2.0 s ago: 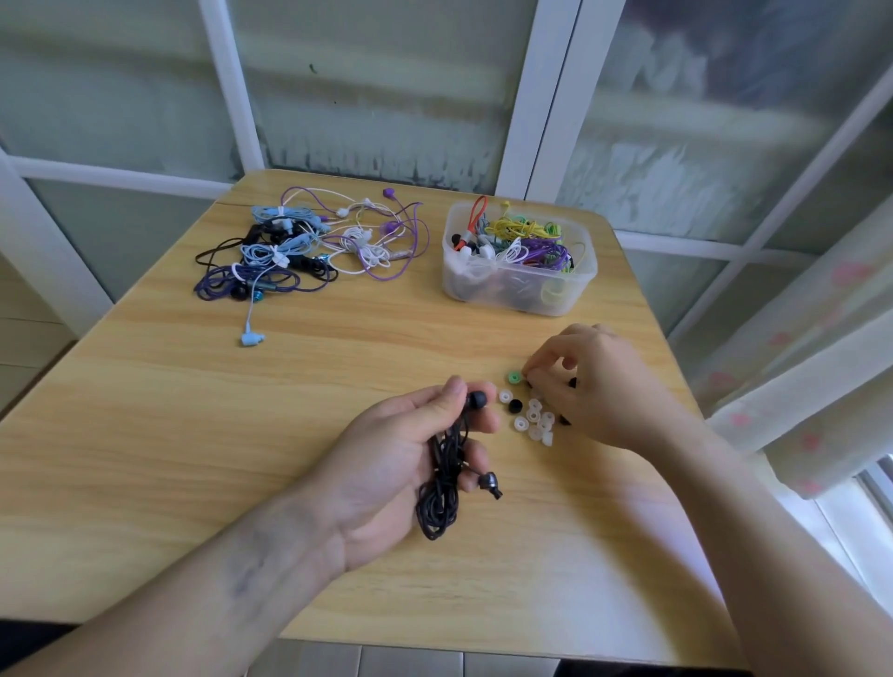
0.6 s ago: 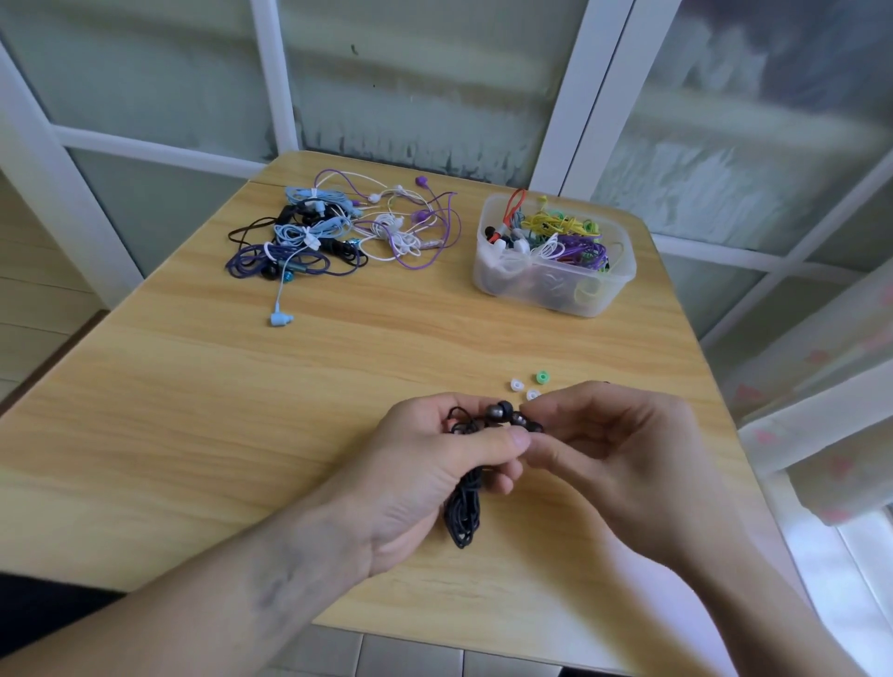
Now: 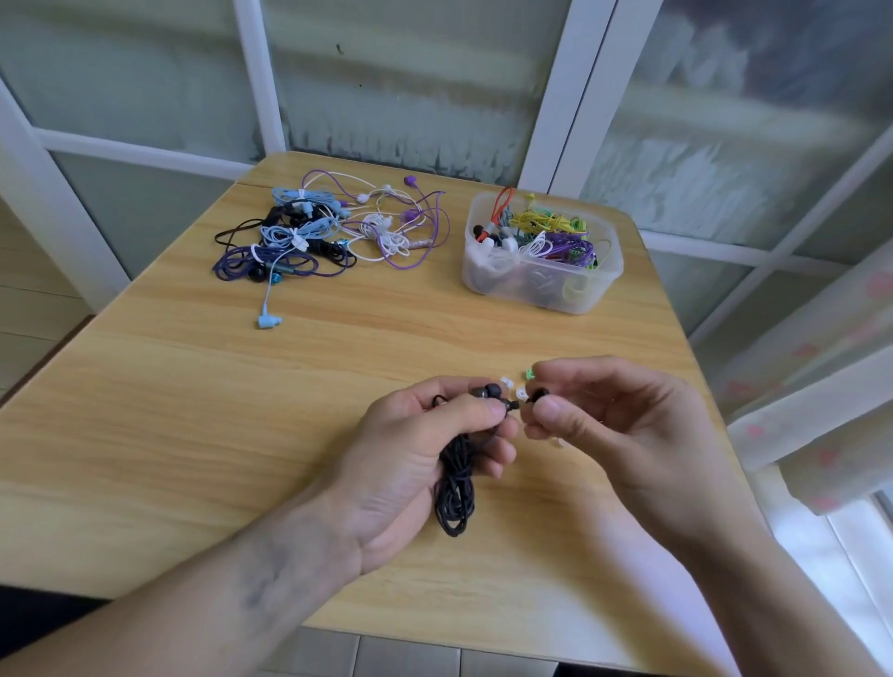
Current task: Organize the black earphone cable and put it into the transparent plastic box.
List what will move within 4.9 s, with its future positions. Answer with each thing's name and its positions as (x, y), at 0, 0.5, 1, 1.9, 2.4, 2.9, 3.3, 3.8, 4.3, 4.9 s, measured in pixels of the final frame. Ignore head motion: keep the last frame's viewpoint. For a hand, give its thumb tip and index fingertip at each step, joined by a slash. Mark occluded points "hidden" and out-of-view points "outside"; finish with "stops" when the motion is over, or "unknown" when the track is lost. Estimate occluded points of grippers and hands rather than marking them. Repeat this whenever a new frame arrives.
black earphones: (459, 461) (458, 476) (459, 441) (461, 474) (471, 435) (463, 420) (449, 440) (454, 361) (465, 394) (550, 313)
black ear tip: (539, 396) (524, 431) (526, 425) (524, 437) (527, 423) (511, 407) (501, 383) (486, 352) (517, 367) hidden
left hand: (513, 418)/(514, 397) (514, 455)/(510, 429) (514, 434)/(517, 420) (510, 439)/(521, 427) (518, 434)/(521, 416) (509, 417)/(511, 402) (494, 391)/(503, 384) (491, 360)/(486, 352) (507, 370)/(509, 345) (553, 237)/(559, 244)
right hand: (544, 416)/(537, 387) (535, 445)/(526, 426) (537, 442)/(530, 428) (530, 445)/(521, 430) (536, 443)/(516, 430) (506, 411)/(520, 414) (511, 384)/(505, 383) (492, 346)/(493, 347) (526, 370)/(510, 347) (566, 289)/(548, 280)

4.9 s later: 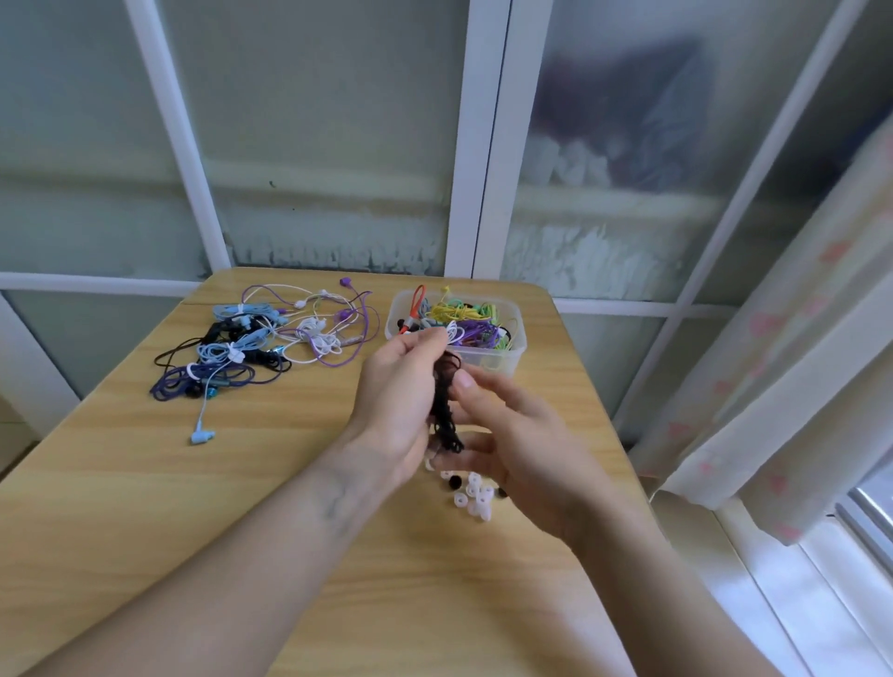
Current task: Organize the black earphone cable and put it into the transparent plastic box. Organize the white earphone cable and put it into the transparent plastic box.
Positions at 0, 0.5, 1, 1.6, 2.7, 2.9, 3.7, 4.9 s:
black earphones: (444, 402) (487, 303) (474, 312) (494, 326) stops
bundled white earphones: (318, 335) (318, 335) (318, 335) (305, 332) (373, 374) (397, 449) (358, 549) (348, 522)
left hand: (443, 335)/(449, 340) (458, 276)/(435, 261) (313, 359)/(326, 310) (302, 315)/(300, 315) (405, 421)/(396, 315) (421, 465)/(429, 429) (399, 484)/(417, 483) (379, 461)/(399, 457)
right hand: (452, 381)/(447, 370) (494, 286)/(478, 285) (500, 308)/(497, 317) (402, 304)/(390, 289) (366, 389)/(386, 404) (402, 436)/(408, 471) (407, 510)/(409, 494) (426, 454)/(422, 455)

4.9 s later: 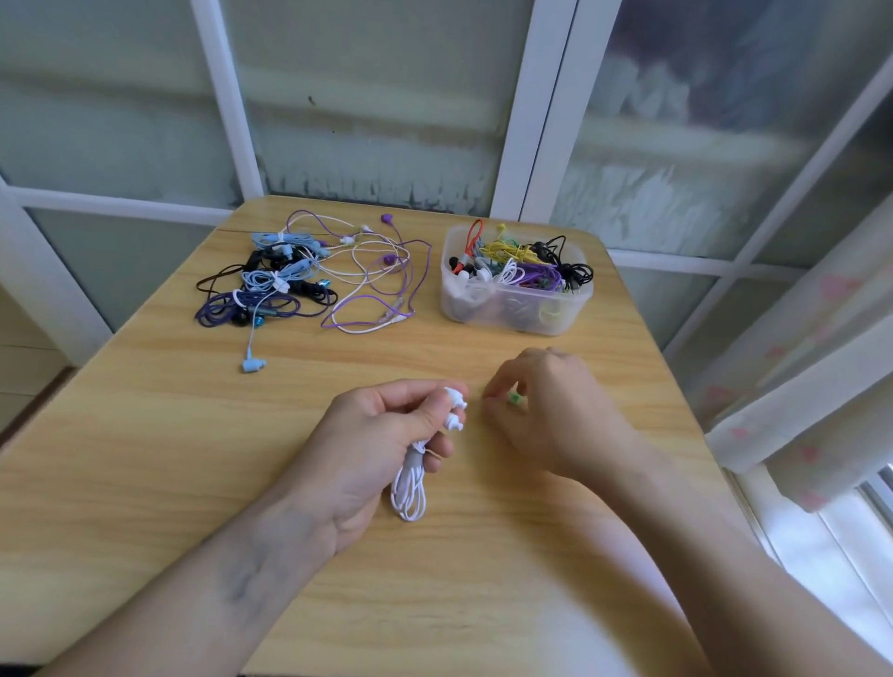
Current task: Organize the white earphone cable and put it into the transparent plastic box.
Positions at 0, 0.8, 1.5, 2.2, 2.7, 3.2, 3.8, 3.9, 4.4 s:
bundled white earphones: (419, 458) (431, 467) (423, 468) (432, 487) (431, 483) (426, 500) (431, 483) (434, 483) (445, 449)
white ear tip: hidden (475, 409) (479, 411) (492, 436) (490, 432) (489, 445) (471, 426) (474, 427) (485, 414)
left hand: (450, 398)/(470, 396) (462, 401)/(468, 403) (459, 400)/(459, 402) (478, 420)/(477, 426) (471, 419)/(472, 418) (478, 445)/(476, 436) (457, 417)/(459, 422) (461, 416)/(462, 423) (470, 408)/(470, 410)
right hand: (489, 396)/(484, 397) (480, 425)/(477, 418) (497, 429)/(466, 412) (500, 444)/(488, 434) (501, 442)/(485, 429) (496, 447)/(486, 440) (478, 444)/(476, 427) (482, 441)/(479, 424) (492, 437)/(482, 409)

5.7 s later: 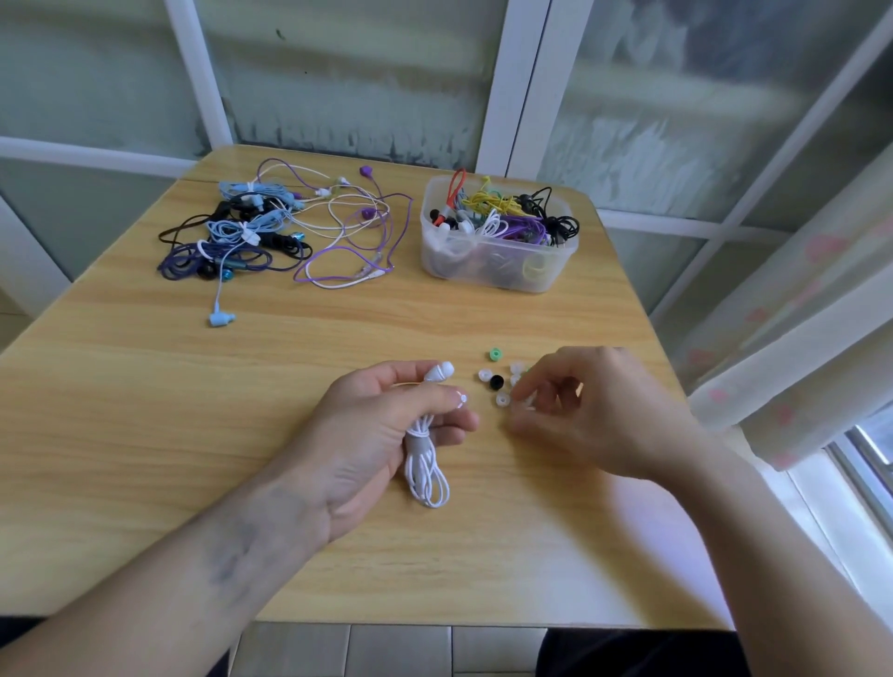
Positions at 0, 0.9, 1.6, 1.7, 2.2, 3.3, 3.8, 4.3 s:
bundled white earphones: (424, 444) (433, 442) (434, 430) (435, 431) (432, 437) (438, 447) (432, 440) (434, 398)
white ear tip: (446, 368) (456, 370) (445, 360) (445, 361) (444, 366) (458, 392) (454, 396) (421, 327)
white ear tip: (529, 402) (524, 364) (475, 376) (477, 380) (480, 392) (486, 420) (472, 413) (443, 332)
left hand: (465, 399)/(454, 372) (470, 398)/(464, 363) (469, 393)/(453, 355) (469, 391)/(453, 356) (473, 404)/(449, 358) (485, 440)/(464, 384) (475, 430)/(457, 388) (445, 340)/(444, 312)
right hand: (513, 417)/(519, 406) (538, 366)/(518, 363) (482, 391)/(485, 378) (482, 395)/(482, 381) (488, 407)/(479, 385) (490, 427)/(485, 418) (476, 421)/(492, 409) (466, 364)/(472, 310)

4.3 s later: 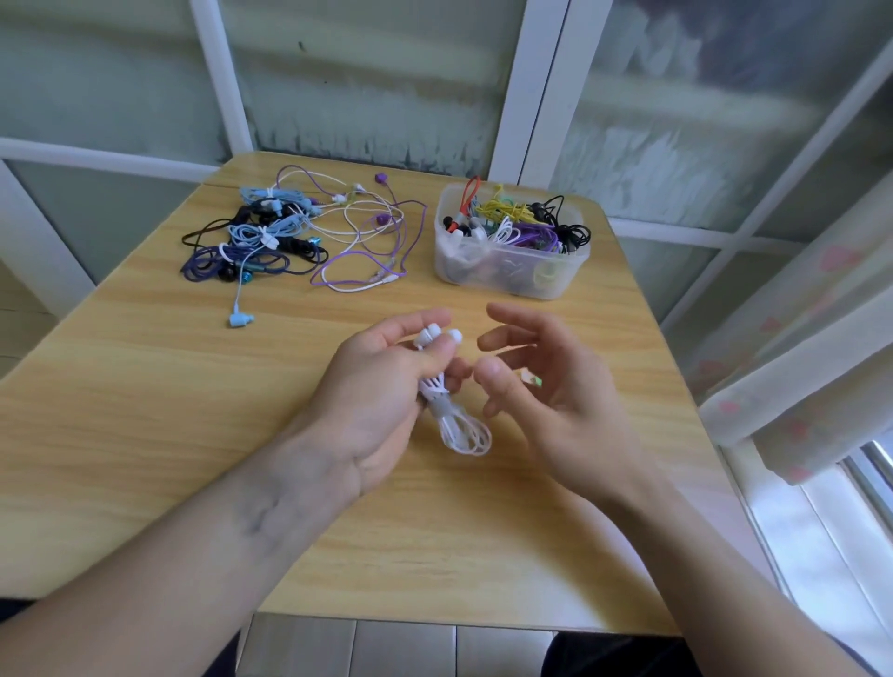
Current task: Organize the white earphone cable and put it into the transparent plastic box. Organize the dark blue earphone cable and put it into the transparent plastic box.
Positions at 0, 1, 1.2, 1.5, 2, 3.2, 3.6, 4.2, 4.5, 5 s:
bundled white earphones: (445, 401) (467, 227) (467, 227) (455, 212) (449, 222) hidden (451, 222) stops
dark blue earphones: (225, 262) (225, 262) (225, 262) (225, 262) (225, 262) (225, 262) (225, 262) (231, 267) (223, 247) (220, 234)
purple earphones: (382, 237) (382, 237) (382, 237) (382, 237) (389, 233) (316, 170) (338, 251) (324, 252) (325, 296) (327, 306)
loose white earphones: (352, 232) (352, 232) (352, 232) (352, 232) (352, 232) (336, 254) (324, 257) (326, 252) (315, 261) (363, 252)
left hand: (457, 344)/(457, 316) (448, 209)/(466, 187) (449, 224)/(484, 210) (444, 226)/(461, 154) (380, 281)/(376, 263) (257, 203)/(281, 231) (313, 249)/(348, 218) (229, 280)/(219, 241) (163, 207)/(179, 211) (186, 175)/(194, 187)
right hand: (478, 368)/(484, 315) (464, 205)/(475, 196) (468, 210)/(472, 202) (469, 214)/(468, 234) (469, 211)/(483, 234) (422, 107)/(417, 153) (324, 294)/(333, 237) (320, 304)/(343, 194) (305, 211)/(323, 186) (206, 287)/(211, 212)

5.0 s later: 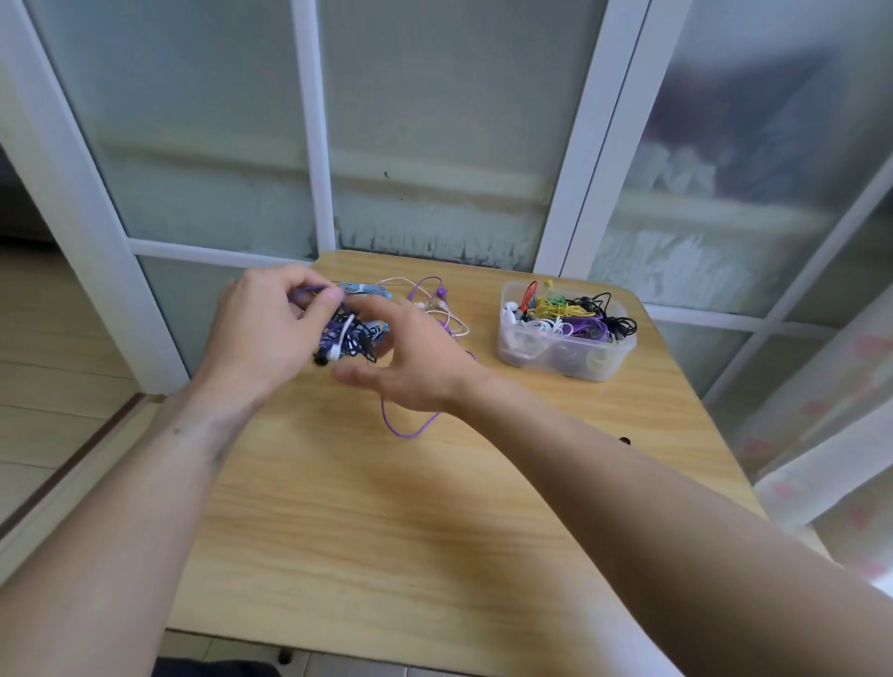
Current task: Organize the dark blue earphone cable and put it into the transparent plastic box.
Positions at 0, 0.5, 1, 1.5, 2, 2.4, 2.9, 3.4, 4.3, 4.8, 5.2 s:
dark blue earphones: (339, 327) (338, 307) (413, 303) (452, 397) (460, 427) (496, 504) (489, 503) (510, 503) (491, 503) (511, 499) (492, 492)
left hand: (333, 287)/(335, 296) (295, 262)/(301, 272) (396, 281)/(407, 285) (505, 346)/(508, 346) (487, 400)/(508, 394) (579, 440)/(578, 487) (566, 466)/(558, 492) (571, 471)/(577, 473) (564, 477)/(567, 462) (564, 477)/(573, 448) (553, 446)/(551, 445)
right hand: (335, 371)/(339, 311) (405, 308)/(394, 319) (415, 334)/(412, 323) (485, 390)/(500, 409) (571, 462)/(569, 457) (558, 468)/(560, 474) (576, 495)/(573, 447) (576, 483)/(574, 474) (578, 486)/(580, 462) (573, 468)/(569, 448) (566, 467)/(573, 455)

